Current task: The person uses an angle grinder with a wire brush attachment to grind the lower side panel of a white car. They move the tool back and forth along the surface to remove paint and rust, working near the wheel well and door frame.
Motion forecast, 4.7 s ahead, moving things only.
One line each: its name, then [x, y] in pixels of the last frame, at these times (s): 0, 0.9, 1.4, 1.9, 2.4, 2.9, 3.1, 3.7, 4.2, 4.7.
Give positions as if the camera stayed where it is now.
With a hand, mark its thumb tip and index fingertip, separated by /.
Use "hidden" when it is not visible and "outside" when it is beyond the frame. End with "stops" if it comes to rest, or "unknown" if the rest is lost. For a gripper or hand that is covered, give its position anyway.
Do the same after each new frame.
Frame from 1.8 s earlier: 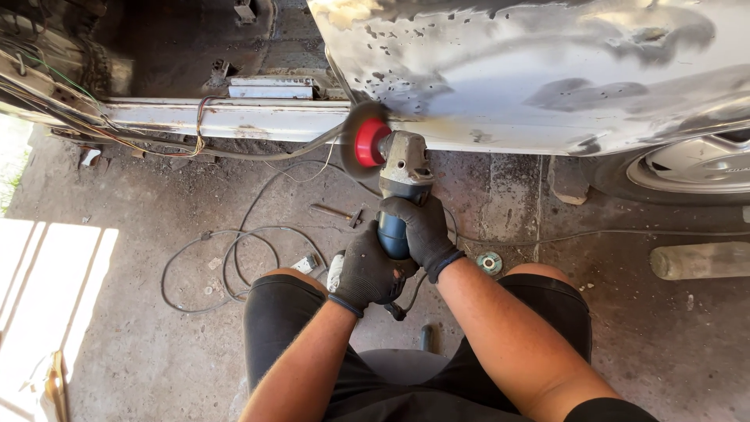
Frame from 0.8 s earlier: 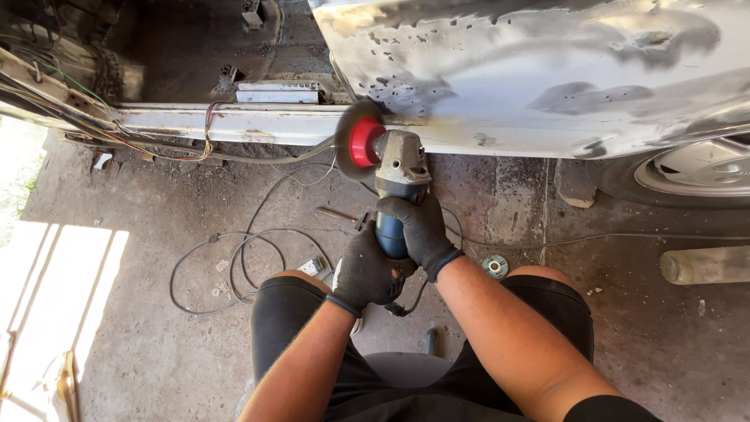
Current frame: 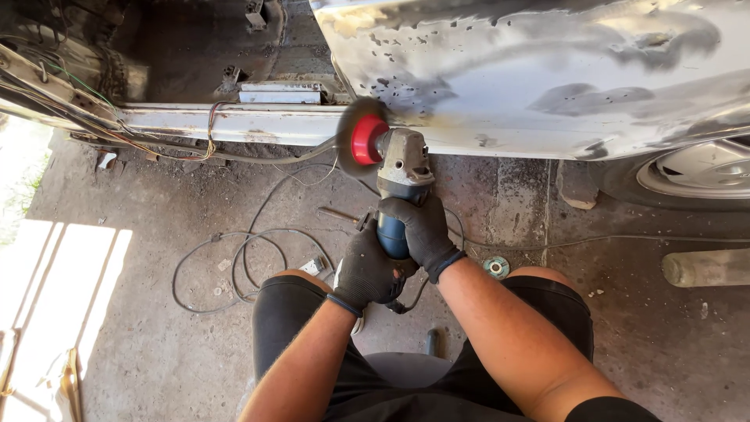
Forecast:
angle grinder with red wire cup brush: [402, 185] [399, 185] [398, 186] [392, 189] [394, 185] [386, 192] [404, 194] [408, 204] stops
right hand: [378, 206]/[390, 188] [374, 209]/[385, 187] [371, 210]/[382, 176] [379, 216]/[389, 185] [378, 214]/[389, 180] [369, 219]/[381, 181] [387, 224]/[399, 186] [392, 236]/[398, 197] [396, 241]/[403, 204] [395, 235]/[403, 197]

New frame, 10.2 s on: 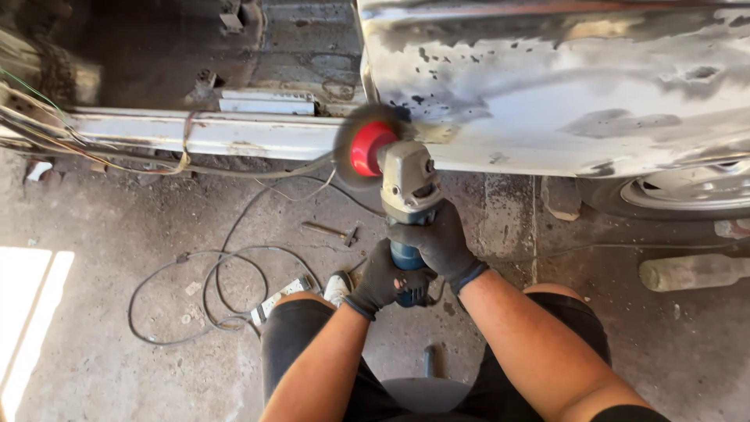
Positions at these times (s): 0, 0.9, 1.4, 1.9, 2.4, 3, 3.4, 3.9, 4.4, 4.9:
angle grinder with red wire cup brush: [408, 200] [410, 200] [415, 200] [414, 199] [422, 200] [426, 202] [423, 208] [415, 199] [406, 200] [423, 204]
left hand: [441, 280]/[424, 237] [443, 282]/[426, 236] [446, 281]/[431, 236] [446, 284]/[431, 238] [451, 281]/[437, 234] [454, 285]/[439, 236] [455, 290]/[440, 241] [445, 283]/[431, 235] [443, 286]/[431, 238] [457, 286]/[431, 238]
right hand: [391, 231]/[396, 197] [394, 230]/[399, 198] [398, 234]/[410, 195] [398, 231]/[406, 193] [404, 234]/[412, 196] [405, 235]/[415, 197] [404, 237]/[414, 200] [395, 229]/[400, 195] [391, 230]/[396, 199] [400, 236]/[403, 203]

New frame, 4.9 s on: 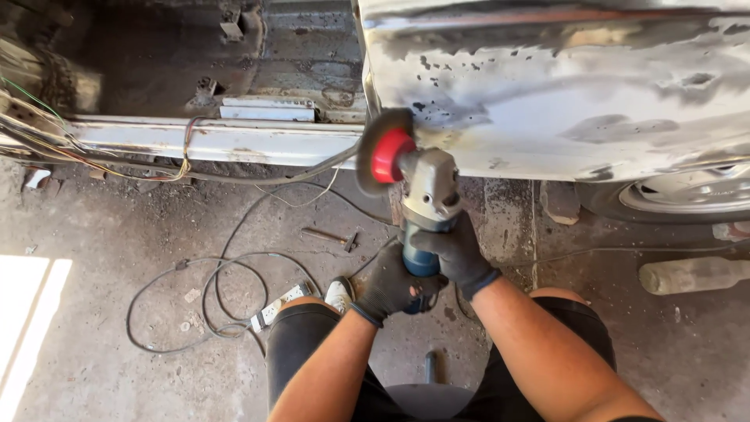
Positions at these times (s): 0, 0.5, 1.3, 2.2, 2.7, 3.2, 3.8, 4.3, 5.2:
angle grinder with red wire cup brush: [427, 209] [417, 205] [425, 212] [423, 215] [429, 224] [440, 267] [428, 219] [442, 224] [440, 222]
left hand: [460, 290]/[434, 242] [452, 267]/[427, 254] [457, 276]/[430, 259] [460, 273]/[428, 271] [471, 282]/[446, 279] [464, 315]/[450, 316] [458, 300]/[437, 272] [461, 296]/[444, 273] [460, 287]/[441, 275]
right hand: [403, 240]/[407, 207] [404, 238]/[410, 209] [405, 248]/[410, 212] [405, 245]/[412, 211] [408, 250]/[416, 219] [404, 288]/[414, 264] [410, 241]/[416, 221] [422, 245]/[427, 229] [417, 242]/[423, 225]

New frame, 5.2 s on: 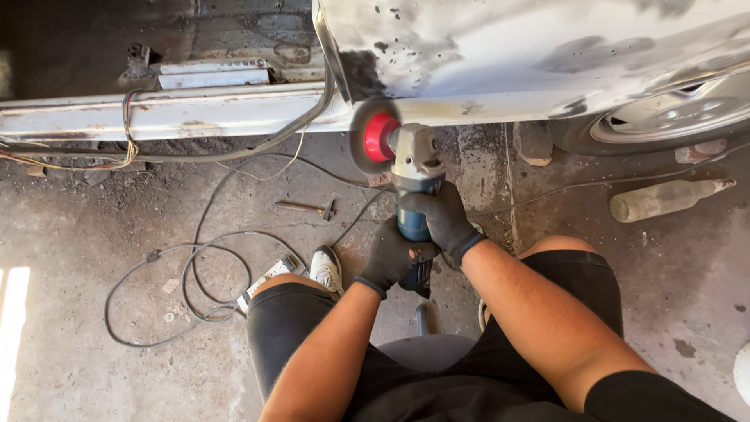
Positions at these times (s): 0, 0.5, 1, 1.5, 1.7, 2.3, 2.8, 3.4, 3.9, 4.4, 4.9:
angle grinder with red wire cup brush: [416, 177] [420, 178] [422, 179] [421, 177] [424, 178] [433, 177] [404, 175] [407, 176] [428, 178] stops
left hand: [442, 240]/[422, 231] [451, 241]/[427, 231] [454, 242]/[427, 231] [454, 240]/[428, 230] [454, 239]/[432, 227] [453, 239]/[432, 230] [439, 233]/[414, 231] [446, 233]/[419, 234] [457, 237]/[430, 234] stops
right hand: [395, 201]/[398, 182] [401, 202]/[404, 182] [403, 208]/[408, 185] [400, 206]/[406, 183] [405, 203]/[412, 178] [410, 200]/[416, 183] [388, 203]/[394, 182] [390, 204]/[396, 181] [409, 204]/[415, 184] stops

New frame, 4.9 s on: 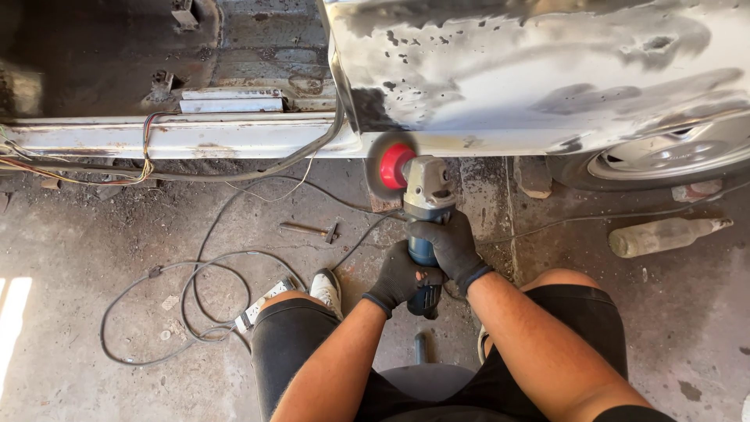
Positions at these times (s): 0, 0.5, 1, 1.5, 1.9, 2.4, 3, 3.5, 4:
angle grinder with red wire cup brush: [427, 206] [432, 207] [438, 206] [435, 206] [436, 205] [408, 203] [420, 204] [421, 204] [401, 199]
left hand: [460, 268]/[436, 257] [460, 266]/[437, 258] [467, 271]/[441, 259] [465, 267]/[441, 262] [463, 266]/[438, 256] [453, 259]/[424, 256] [447, 253]/[425, 253] [450, 263]/[430, 251] [437, 256]/[410, 245]
right hand: [406, 230]/[413, 212] [410, 231]/[418, 212] [418, 229]/[426, 212] [415, 230]/[423, 210] [416, 231]/[424, 212] [396, 232]/[403, 205] [398, 227]/[405, 206] [402, 229]/[405, 208] [386, 227]/[388, 206]

